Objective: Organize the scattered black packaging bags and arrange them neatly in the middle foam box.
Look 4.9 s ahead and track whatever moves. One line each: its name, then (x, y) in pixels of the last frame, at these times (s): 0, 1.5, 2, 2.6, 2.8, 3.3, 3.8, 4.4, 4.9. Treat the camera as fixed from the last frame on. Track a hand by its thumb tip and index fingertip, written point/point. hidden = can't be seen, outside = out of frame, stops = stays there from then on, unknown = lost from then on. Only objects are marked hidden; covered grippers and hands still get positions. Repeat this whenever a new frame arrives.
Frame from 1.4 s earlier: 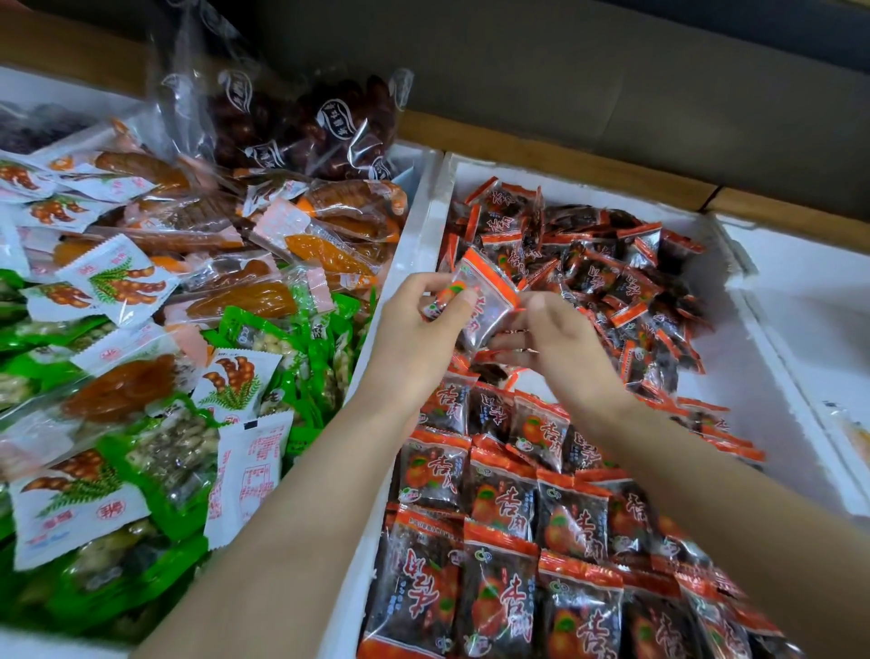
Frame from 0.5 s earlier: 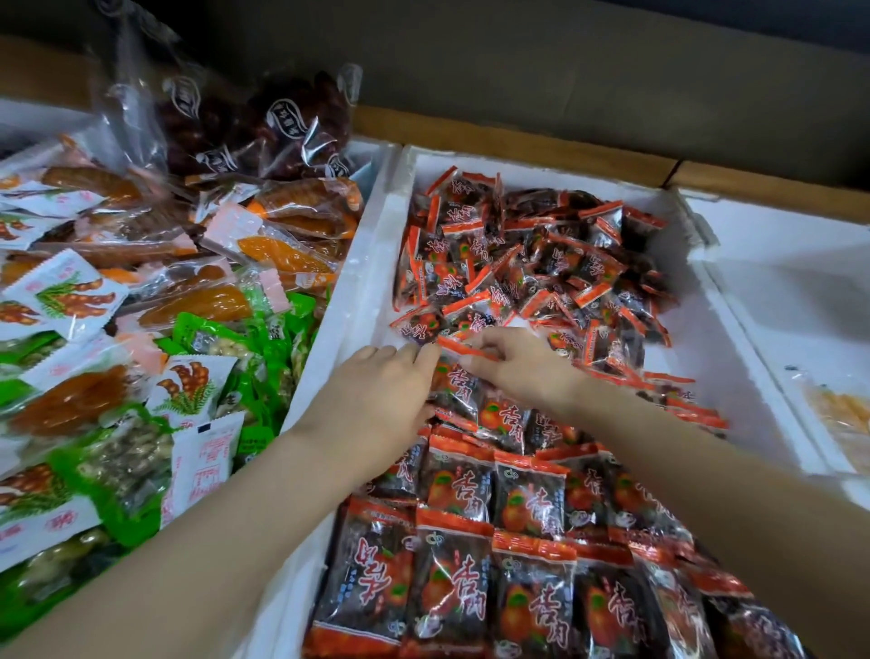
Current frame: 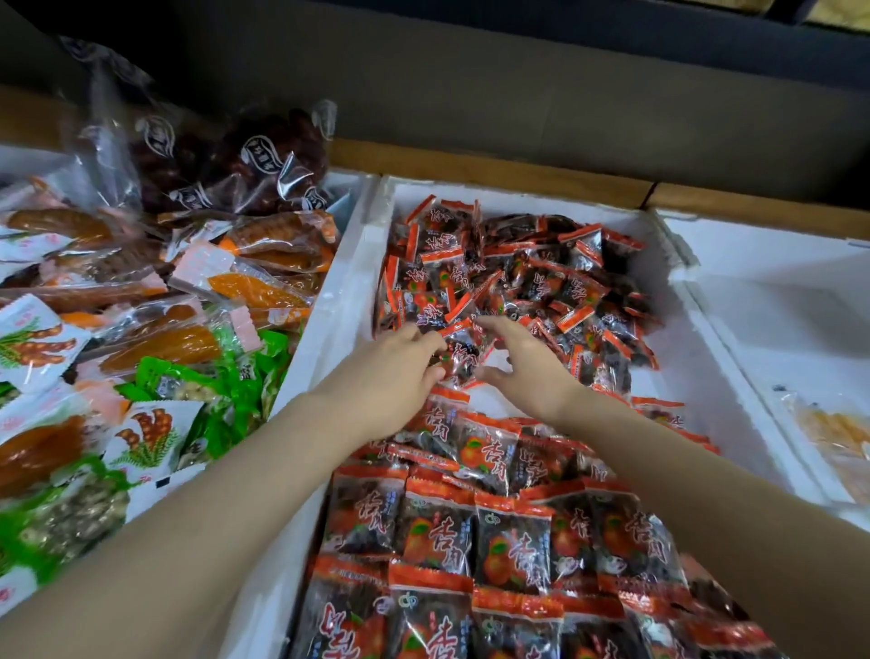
small bunch of black snack packets: hidden (379, 289) (344, 279) (336, 283) (340, 284) (341, 283) (343, 285) (348, 287) (357, 292)
black snack packet with orange edges: hidden (428, 310) (422, 376) (399, 369) (397, 368) (384, 371) (386, 387) stops
left hand: (447, 358)/(445, 334) (396, 289)/(373, 270) (369, 276)/(339, 263) (359, 273)/(321, 265) (363, 276)/(327, 267) (365, 277)/(328, 269) (367, 279)/(329, 271) (370, 279)/(335, 271) (380, 286)/(342, 275)
right hand: (468, 367)/(470, 315) (436, 276)/(449, 258) (426, 369)/(419, 368) (416, 343)/(409, 346) (416, 345)/(410, 346) (380, 347)/(376, 365) (385, 363)/(371, 367) (403, 369)/(409, 370) (425, 398)/(414, 386)

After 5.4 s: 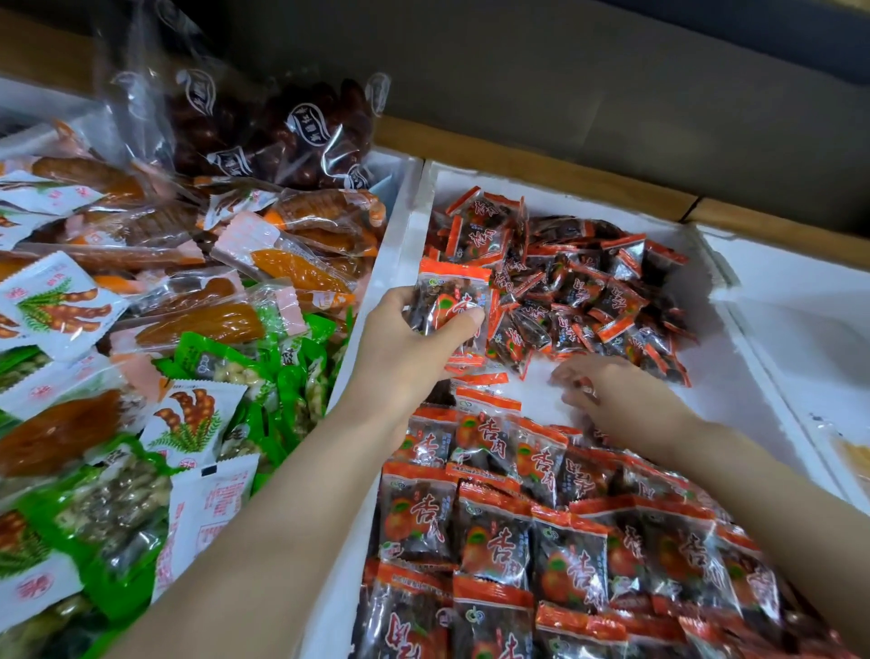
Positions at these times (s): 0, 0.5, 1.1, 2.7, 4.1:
small bunch of black snack packets: (450, 304) (465, 326) (464, 329) (430, 305) (430, 311)
left hand: (481, 304)/(456, 291) (491, 326)/(460, 307) (482, 287)/(505, 303) (466, 296)/(427, 286) (488, 296)/(423, 290)
right hand: (562, 404)/(551, 380) (578, 392)/(577, 361) (501, 353)/(487, 304) (507, 367)/(520, 359) (517, 351)/(549, 355)

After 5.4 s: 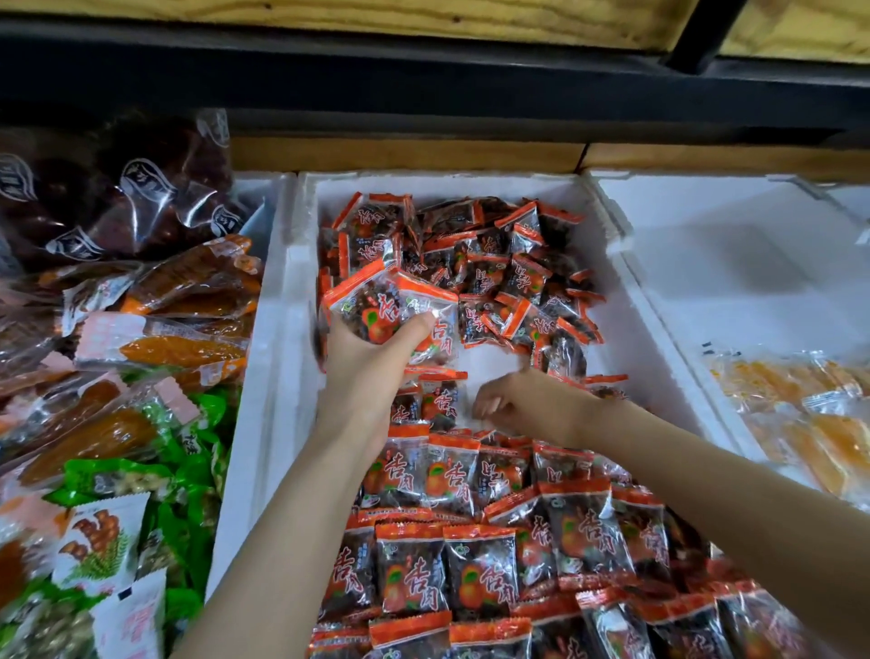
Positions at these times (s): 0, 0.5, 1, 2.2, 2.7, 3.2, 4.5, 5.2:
small bunch of black snack packets: (393, 311) (409, 329) (413, 331) (401, 332) (397, 332) (397, 333) (403, 335) (405, 337)
black snack packet with orange edges: (560, 356) (559, 357) (549, 347) (475, 331) (500, 397) (497, 396) (502, 472) (503, 477)
left hand: (447, 308)/(393, 292) (451, 337)/(408, 309) (453, 335)/(415, 302) (455, 355)/(430, 317) (440, 348)/(404, 306) (439, 348)/(404, 307) (448, 354)/(414, 313) (448, 355)/(416, 314)
right hand: (488, 416)/(471, 413) (543, 374)/(558, 317) (542, 360)/(541, 327) (491, 345)/(485, 326) (515, 397)/(495, 385) (498, 375)/(498, 346) (495, 446)/(493, 448) (545, 410)/(538, 351)

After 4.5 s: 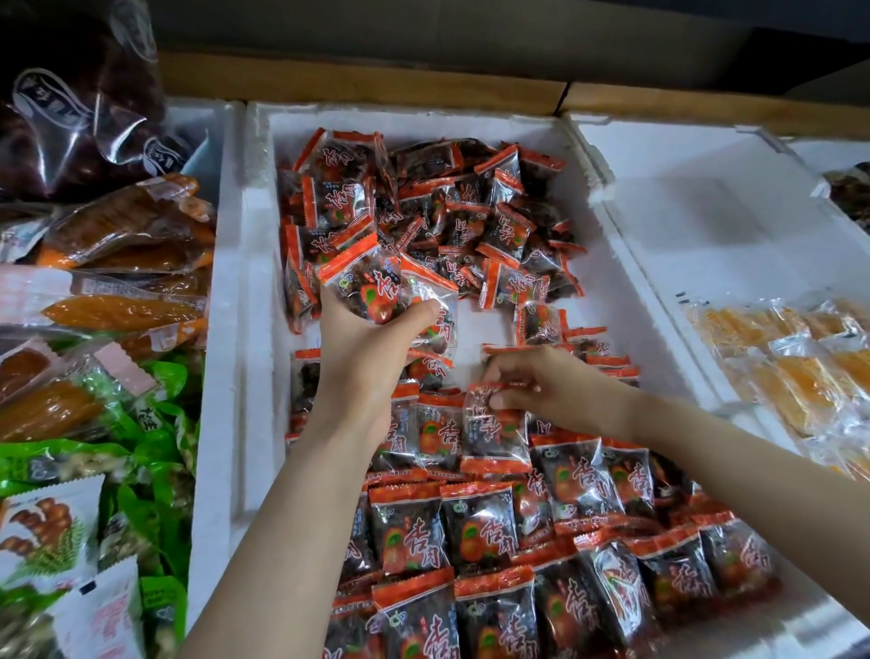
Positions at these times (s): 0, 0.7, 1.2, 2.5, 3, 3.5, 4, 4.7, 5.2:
black snack packet with orange edges: (538, 325) (540, 330) (546, 293) (569, 335) (564, 344) (566, 343) (581, 354) (599, 354) hidden
right hand: (486, 402)/(485, 404) (530, 364)/(522, 305) (533, 314)/(547, 285) (566, 354)/(544, 329) (545, 339)/(548, 332) (569, 328)/(548, 311) (621, 350)/(590, 358) (583, 337)/(572, 319) (538, 360)/(519, 333)

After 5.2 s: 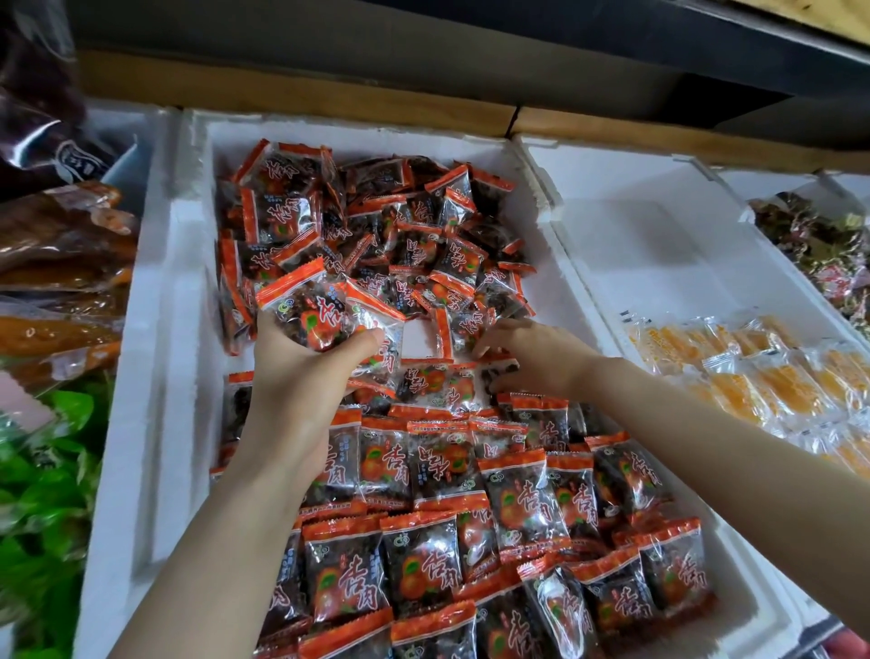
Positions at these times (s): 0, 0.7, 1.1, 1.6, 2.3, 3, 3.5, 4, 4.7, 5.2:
small bunch of black snack packets: (330, 315) (328, 316) (331, 316) (331, 317) (340, 318) (393, 343) (401, 345) (396, 338) (369, 326) (372, 328)
black snack packet with orange edges: (464, 330) (462, 319) (476, 321) (476, 321) (484, 305) (485, 370) (548, 348) (551, 350) (557, 356) (557, 356)
black snack packet with orange edges: hidden hidden hidden hidden hidden (513, 304) (513, 304) (505, 297) (511, 297) (510, 362)
left hand: (381, 335)/(339, 286) (383, 334)/(335, 288) (379, 335)/(338, 293) (380, 336)/(340, 295) (392, 336)/(351, 294) (447, 378)/(416, 346) (442, 370)/(407, 346) (449, 354)/(411, 343) (416, 326)/(401, 329) (412, 316)/(404, 321)
right hand: (487, 379)/(468, 352) (460, 382)/(438, 329) (437, 398)/(408, 353) (429, 390)/(402, 350) (504, 293)/(505, 296) (472, 395)/(471, 356) (580, 352)/(560, 308) (486, 340)/(488, 310) (511, 297)/(522, 285) (512, 359)/(486, 325)

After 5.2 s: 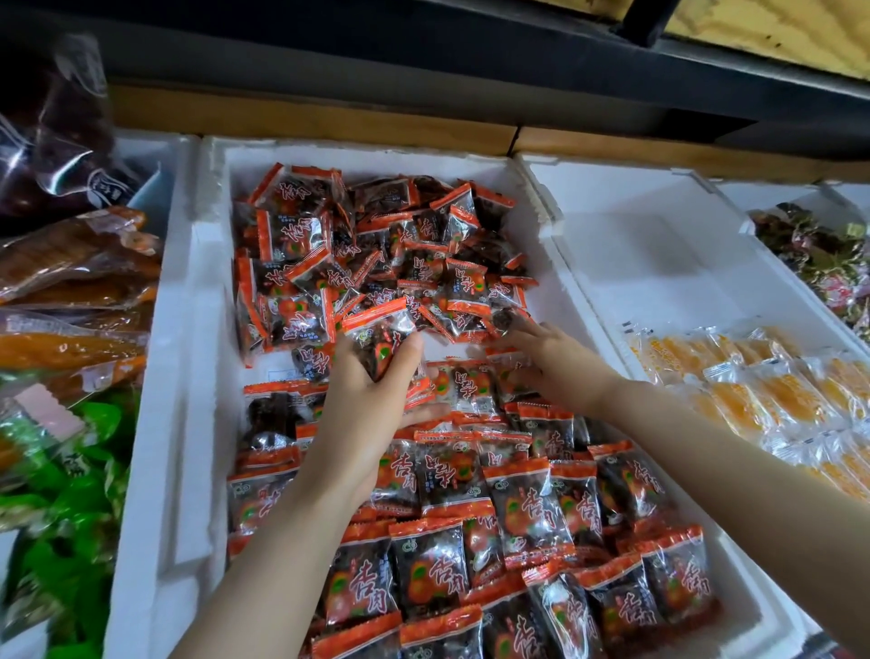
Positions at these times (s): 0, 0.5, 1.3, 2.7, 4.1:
small bunch of black snack packets: (382, 341) (415, 355) (397, 339) hidden hidden
black snack packet with orange edges: (515, 372) (503, 376) (482, 381) hidden hidden
black snack packet with orange edges: hidden hidden hidden (362, 320) (431, 275)
left hand: (420, 330)/(412, 334) (398, 315)/(431, 314) (400, 341)/(397, 323) (316, 322)/(288, 264) (316, 297)/(299, 316)
right hand: (516, 370)/(491, 337) (401, 395)/(423, 295) (480, 360)/(477, 335) (366, 331)/(372, 282) (393, 298)/(395, 286)

